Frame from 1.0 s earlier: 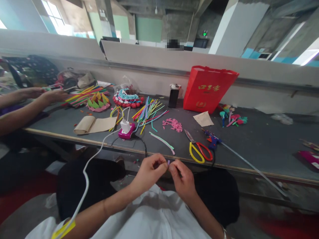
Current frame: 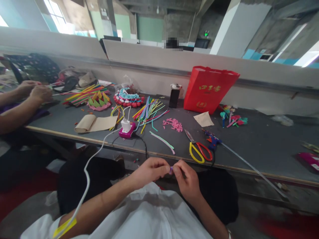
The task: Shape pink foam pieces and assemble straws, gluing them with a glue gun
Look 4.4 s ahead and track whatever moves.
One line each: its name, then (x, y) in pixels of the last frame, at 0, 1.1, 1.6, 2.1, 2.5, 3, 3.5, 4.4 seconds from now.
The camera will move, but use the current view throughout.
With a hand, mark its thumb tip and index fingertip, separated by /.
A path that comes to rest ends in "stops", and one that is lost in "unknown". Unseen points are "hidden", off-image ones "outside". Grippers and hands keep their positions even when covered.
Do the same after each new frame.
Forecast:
purple pipe cleaner: (170, 170) (165, 165) (142, 190) (167, 162) (159, 164) (153, 156) (152, 138) (157, 136)
left hand: (171, 171)/(170, 175) (168, 165)/(171, 163) (170, 174)/(167, 176) (164, 164)/(167, 163) (167, 163)/(166, 169) (167, 143)/(165, 147) (166, 127)/(164, 131) (167, 128)/(166, 133)
right hand: (175, 167)/(174, 174) (175, 165)/(173, 172) (172, 174)/(170, 178) (171, 159)/(171, 168) (170, 160)/(170, 170) (171, 142)/(170, 148) (170, 127)/(169, 128) (169, 130)/(169, 132)

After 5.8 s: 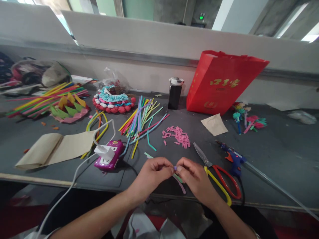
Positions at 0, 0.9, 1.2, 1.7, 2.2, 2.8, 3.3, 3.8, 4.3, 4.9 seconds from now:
purple pipe cleaner: (174, 169) (158, 188) (159, 189) (159, 189) (159, 191) (158, 187) (157, 191) stops
left hand: (177, 169)/(175, 176) (175, 167)/(172, 170) (176, 167)/(172, 171) (175, 172)/(172, 174) (174, 177)/(170, 176) (176, 168)/(173, 172) (174, 172)/(169, 172) (173, 172)/(169, 172) (174, 172)/(170, 172) (172, 174)/(168, 173)
right hand: (178, 167)/(180, 177) (178, 170)/(178, 180) (178, 169)/(178, 180) (179, 176)/(176, 180) (179, 181)/(175, 185) (179, 174)/(175, 175) (179, 176)/(174, 178) (178, 175)/(174, 175) (178, 174)/(174, 176) (178, 178)/(173, 181)

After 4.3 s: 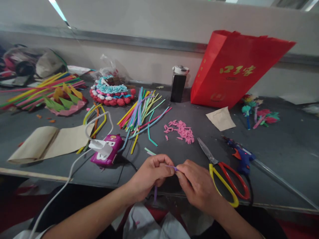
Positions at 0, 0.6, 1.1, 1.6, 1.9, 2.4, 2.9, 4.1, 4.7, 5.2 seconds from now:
purple pipe cleaner: (156, 190) (156, 190) (154, 190) (159, 189) (167, 169) (151, 155) (163, 160) (167, 164) (173, 170) (157, 142)
mint green pipe cleaner: (150, 152) (150, 152) (150, 152) (150, 152) (150, 152) (150, 152) (163, 165) (166, 172) (174, 183) (157, 147)
left hand: (176, 170)/(172, 171) (174, 173)/(169, 171) (176, 168)/(171, 173) (176, 167)/(172, 173) (177, 170)/(174, 177) (163, 148)/(161, 156) (173, 161)/(175, 162) (173, 167)/(174, 172) (174, 172)/(176, 176) (157, 145)/(159, 146)
right hand: (180, 173)/(175, 174) (180, 177)/(174, 179) (179, 174)/(176, 176) (178, 168)/(176, 177) (182, 170)/(179, 176) (185, 175)/(184, 170) (183, 167)/(182, 169) (178, 168)/(177, 167) (183, 163)/(189, 178) (173, 184)/(179, 177)

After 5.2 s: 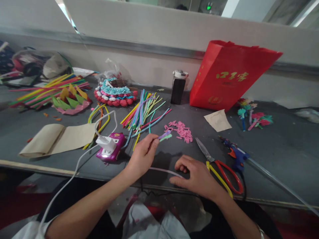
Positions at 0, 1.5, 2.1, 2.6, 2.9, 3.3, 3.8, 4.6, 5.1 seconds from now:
purple pipe cleaner: (159, 139) (172, 163) (163, 170) (182, 156) (198, 152) (159, 172) (166, 150) (159, 142) (149, 152)
mint green pipe cleaner: (159, 141) (173, 165) (165, 171) (183, 159) (199, 153) (162, 168) (167, 151) (159, 154) (159, 154)
pale pink pipe cleaner: (163, 171) (173, 164) (163, 176) (184, 160) (199, 155) (158, 174) (166, 152) (159, 162) (153, 171)
blue hot glue gun: (238, 154) (238, 154) (238, 154) (238, 154) (238, 154) (238, 154) (238, 152) (239, 150) (251, 157)
left hand: (159, 141)/(160, 143) (174, 165)/(170, 172) (178, 164)/(180, 173) (177, 166)/(178, 180) (168, 159)/(170, 171) (175, 158)/(176, 159) (163, 154)/(164, 153) (161, 143)/(163, 141) (159, 141)/(161, 145)
right hand: (172, 178)/(178, 172) (182, 162)/(179, 170) (180, 146)/(177, 150) (199, 140)/(197, 144) (210, 137)/(208, 141) (174, 150)/(174, 159) (224, 138)/(220, 135) (234, 155)/(238, 162) (255, 158)/(248, 154)

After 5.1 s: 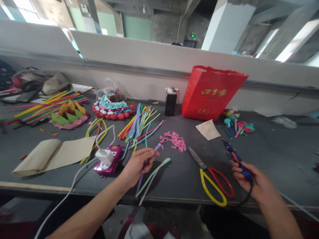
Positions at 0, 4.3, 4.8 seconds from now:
left hand: (156, 152)/(159, 155) (159, 156)/(157, 164) (159, 155)/(157, 164)

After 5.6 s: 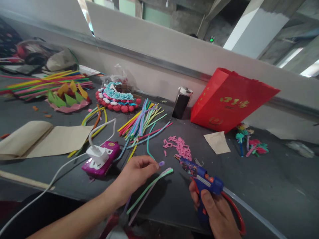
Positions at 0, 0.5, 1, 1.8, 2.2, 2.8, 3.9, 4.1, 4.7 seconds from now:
purple pipe cleaner: (157, 166) (157, 166) (159, 167) (159, 167) (159, 167) (161, 168) (163, 170) (163, 170) (160, 167)
blue hot glue gun: (202, 178) (204, 181) (201, 181) (201, 182) (203, 178) (204, 181) (197, 178) (196, 179) (198, 185)
left hand: (163, 165)/(158, 173) (163, 165)/(158, 173) (163, 165)/(159, 173) (164, 166)/(160, 174) (164, 167)/(160, 174) (166, 168)/(161, 174) (169, 169)/(163, 176) (169, 169)/(163, 176) (164, 167)/(161, 173)
right hand: (202, 192)/(191, 188) (203, 193)/(192, 192) (199, 195)/(189, 193) (199, 194)/(189, 200) (202, 190)/(194, 200) (203, 193)/(198, 209) (198, 186)/(186, 194) (196, 188)/(191, 205) (198, 198)/(195, 217)

